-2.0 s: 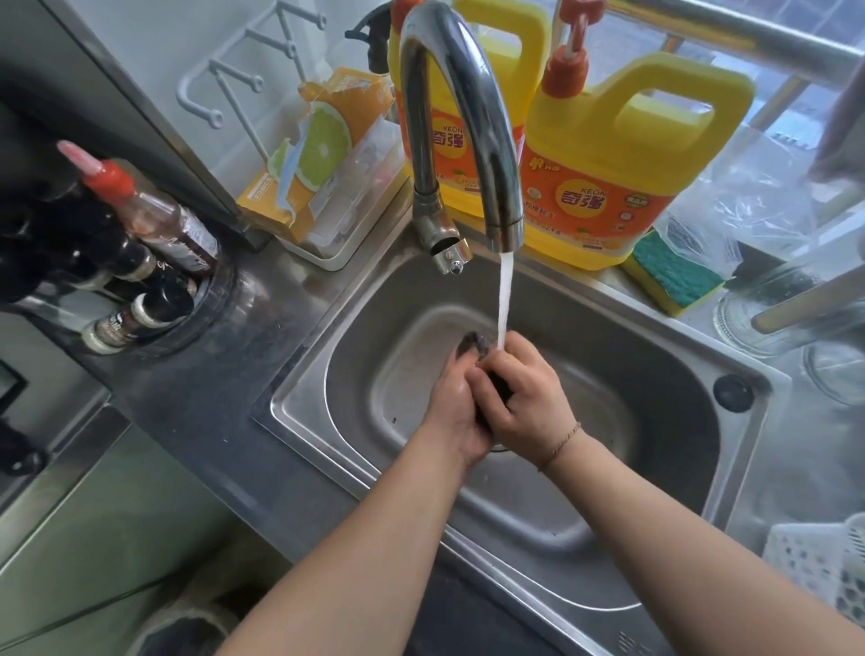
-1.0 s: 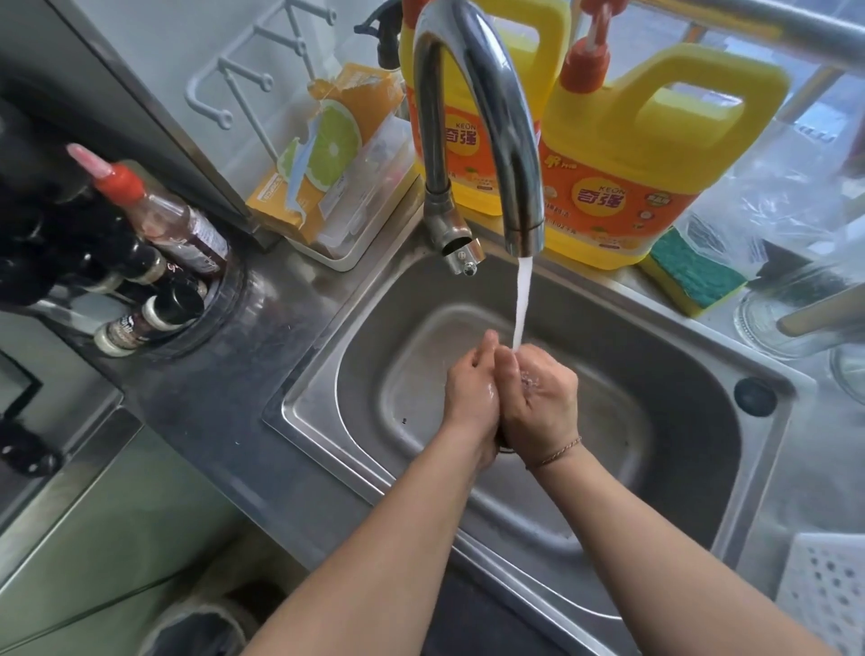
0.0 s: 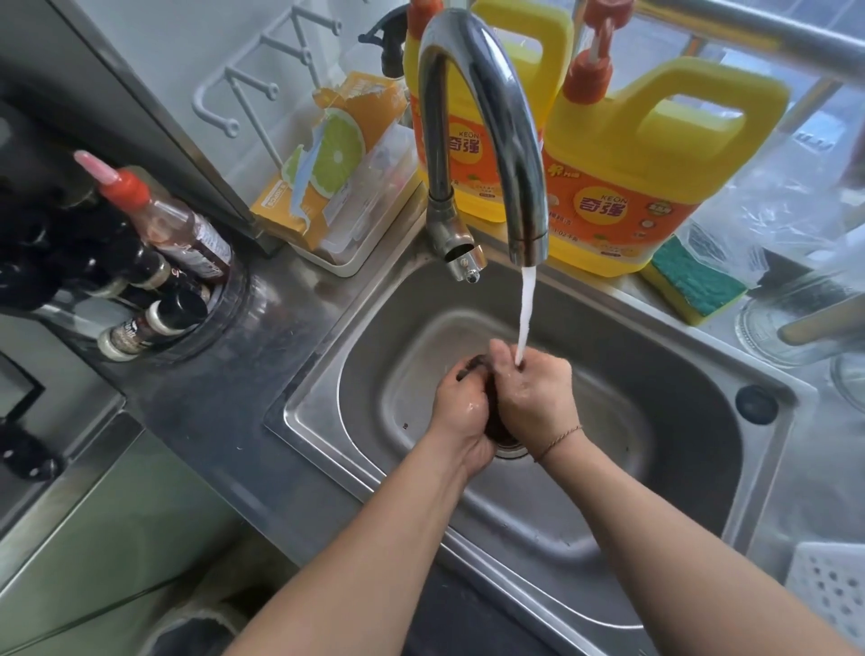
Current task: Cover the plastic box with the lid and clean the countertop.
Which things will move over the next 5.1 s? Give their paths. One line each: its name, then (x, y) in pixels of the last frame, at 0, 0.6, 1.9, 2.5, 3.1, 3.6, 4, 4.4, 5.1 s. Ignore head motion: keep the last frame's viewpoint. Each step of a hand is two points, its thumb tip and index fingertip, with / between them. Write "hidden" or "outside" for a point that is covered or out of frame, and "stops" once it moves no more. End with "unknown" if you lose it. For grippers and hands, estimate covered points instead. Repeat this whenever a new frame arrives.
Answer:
dark gray cleaning cloth: (493, 403) (476, 387) (502, 400) (512, 463) (526, 422) (528, 482) (561, 495) (501, 465) outside
left hand: (498, 366)/(510, 363) (479, 360)/(471, 356) (470, 371)/(468, 351) (501, 370)/(539, 391) (489, 404)/(510, 392) (499, 382)/(563, 421) (545, 383)/(565, 415) (478, 486)/(484, 444) outside
right hand: (492, 335)/(507, 385) (507, 368)/(482, 346) (497, 295)/(489, 324) (487, 360)/(508, 406) (543, 371)/(529, 382) (508, 435)/(527, 433) (564, 373)/(569, 448) (497, 464)/(504, 417) outside

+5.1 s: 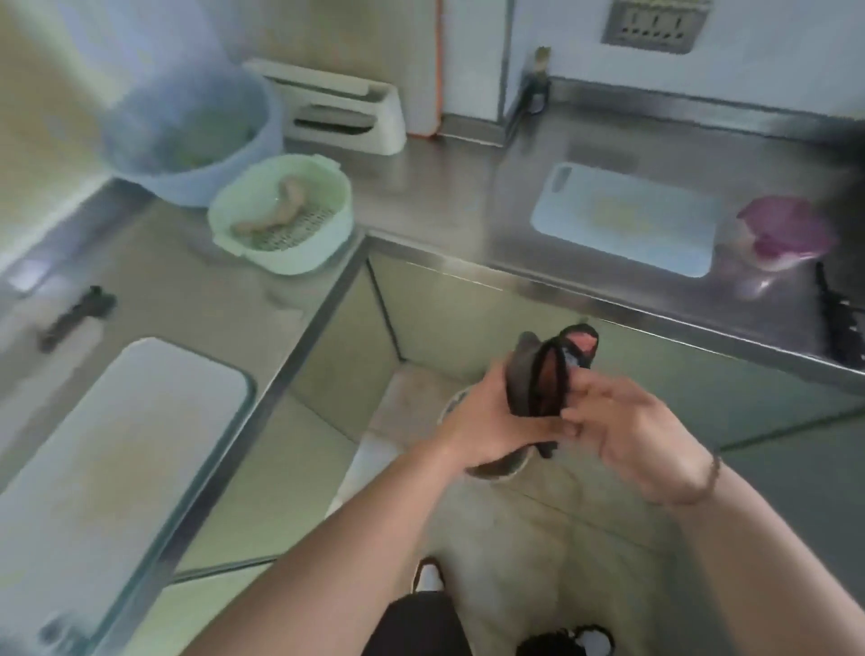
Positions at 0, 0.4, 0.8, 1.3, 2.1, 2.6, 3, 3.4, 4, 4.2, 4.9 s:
dark gray cleaning cloth: (546, 383) (222, 383) (85, 440) (54, 481) (111, 438) (136, 436) (126, 431) (321, 389) (432, 383) (487, 390) (484, 395)
white cutting board with green rim: (115, 487) (115, 487) (115, 487) (115, 487) (143, 453) (174, 452) (157, 469) (306, 422) (422, 397) (412, 404) (406, 417)
left hand: (569, 439)/(546, 375) (229, 394)/(252, 347) (47, 424)/(121, 398) outside (40, 610)/(2, 610) (73, 606)/(18, 605) (22, 596)/(22, 572) (207, 461)/(217, 449) (353, 407)/(365, 398) (347, 416)/(358, 405) (340, 429)/(352, 423)
right hand: (548, 416)/(523, 394) (222, 394)/(196, 383) (86, 383)/(64, 405) (36, 487)/(51, 444) (112, 481)/(108, 451) (131, 480)/(133, 453) (130, 462)/(127, 451) (316, 408)/(320, 382) (436, 393)/(427, 382) (489, 382)/(489, 373) (484, 384)/(485, 390)

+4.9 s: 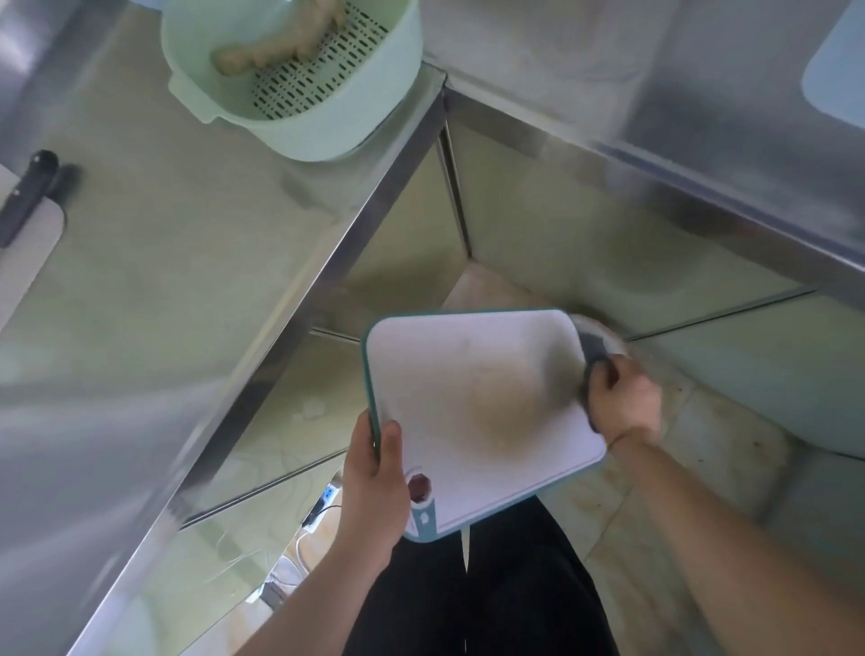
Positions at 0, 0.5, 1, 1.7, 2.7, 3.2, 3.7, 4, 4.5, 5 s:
dark gray cleaning cloth: (599, 379) (609, 427) (513, 394) (386, 427) outside (143, 195) (37, 648) (90, 494) (33, 240) (131, 299)
white cutting board with green rim: (482, 417) (481, 415) (505, 419) (172, 526) (38, 643) outside outside outside (63, 521) (78, 479)
left hand: (386, 419)/(404, 415) (382, 410)/(404, 401) (418, 425)/(436, 406) outside outside unknown
right hand: (604, 365)/(600, 368) (618, 410)/(607, 396) (536, 395)/(518, 366) (355, 413)/(306, 410) outside (168, 216)/(171, 183) outside (123, 555)/(99, 530) (69, 290)/(77, 261) (172, 309)/(157, 284)

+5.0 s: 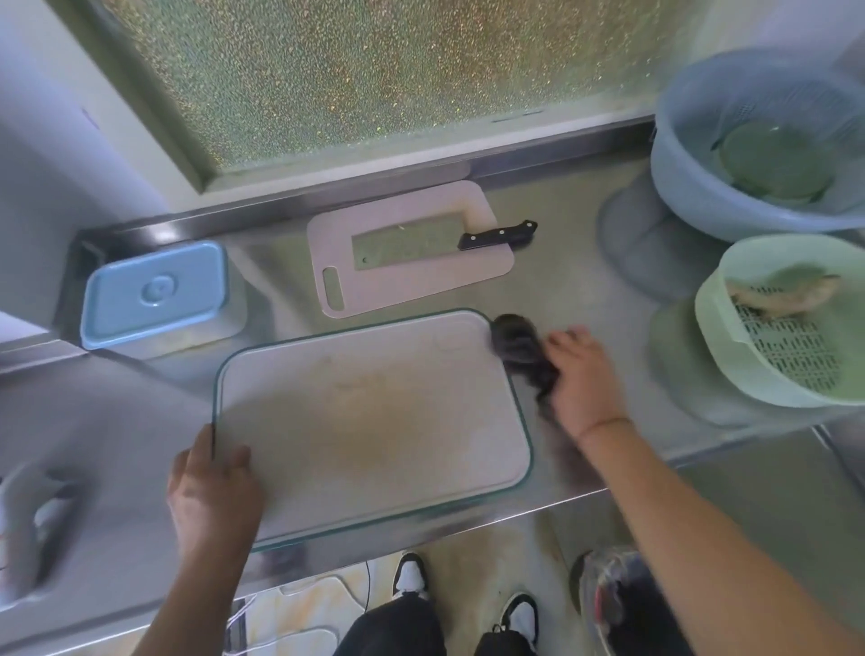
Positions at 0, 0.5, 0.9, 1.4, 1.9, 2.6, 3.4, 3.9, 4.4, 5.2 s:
dark gray cleaning cloth: (523, 353) (605, 365) (609, 362) (626, 402) (661, 465) (629, 634) (700, 550) (663, 408) (612, 408) (583, 370)
white cutting board with green rim: (372, 426) (399, 418) stops
round trash bin with plastic liner: (632, 609) (632, 609) (632, 609) (632, 609) (632, 609) (636, 606) (684, 606) (711, 586) (699, 585) (713, 614)
left hand: (234, 459)/(206, 432) (438, 414)/(413, 375) (641, 418)/(624, 364) (639, 456)/(627, 414) (660, 477)/(664, 444) (623, 611)/(635, 608) (696, 519)/(703, 492) (659, 434)/(674, 420) (590, 416)/(594, 405) (574, 336)/(581, 325)
right hand: (554, 387)/(547, 358) (625, 375)/(625, 354) (762, 555)/(743, 527) (667, 597)/(667, 584) outside outside outside outside outside outside

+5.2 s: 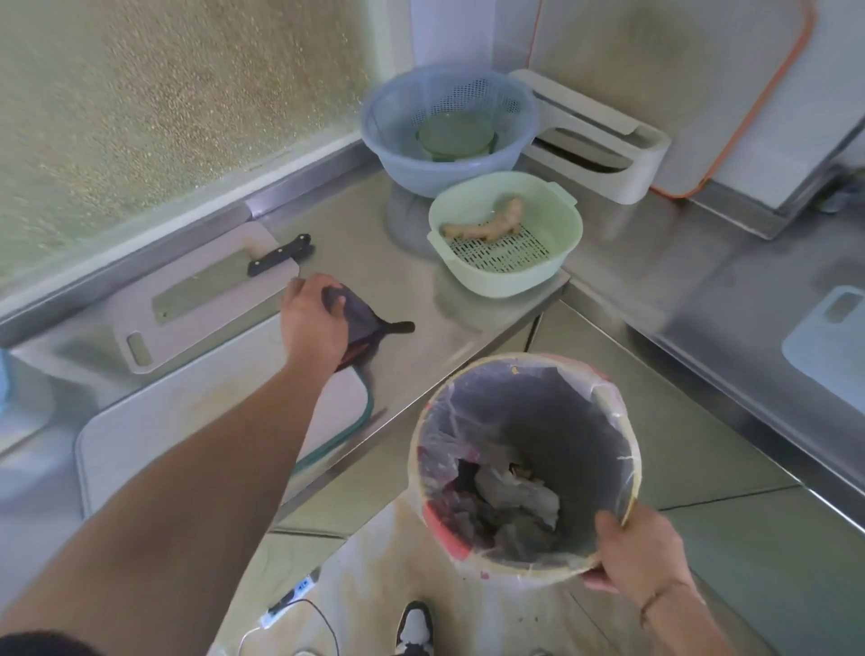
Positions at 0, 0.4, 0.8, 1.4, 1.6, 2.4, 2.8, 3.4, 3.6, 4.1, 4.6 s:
dark gray cleaning cloth: (355, 325) (413, 353) (483, 461) (535, 521) (527, 531) (603, 424) (447, 344) (244, 307) (249, 283) (283, 278) (251, 260)
round trash bin with plastic liner: (524, 467) (540, 453) (573, 469) (584, 516) (585, 516) (565, 477) hidden hidden hidden hidden hidden
left hand: (333, 301)/(337, 291) (433, 348)/(439, 344) (465, 418)/(478, 414) (543, 499)/(551, 505) (518, 510)/(535, 518) (573, 458)/(550, 418) (430, 366)/(442, 351) (152, 263)/(221, 261) (178, 260)/(214, 256) (196, 308)/(200, 301) (255, 245)/(260, 262)
right hand: (606, 522)/(601, 540) (605, 514)/(599, 531) (615, 527)/(609, 541) (594, 569)/(595, 568) (592, 562)/(589, 565) (621, 383)/(599, 396) (448, 186)/(441, 198) (306, 308)/(308, 312) (291, 268)/(308, 269) (331, 266)/(309, 209) (202, 263)/(228, 268)

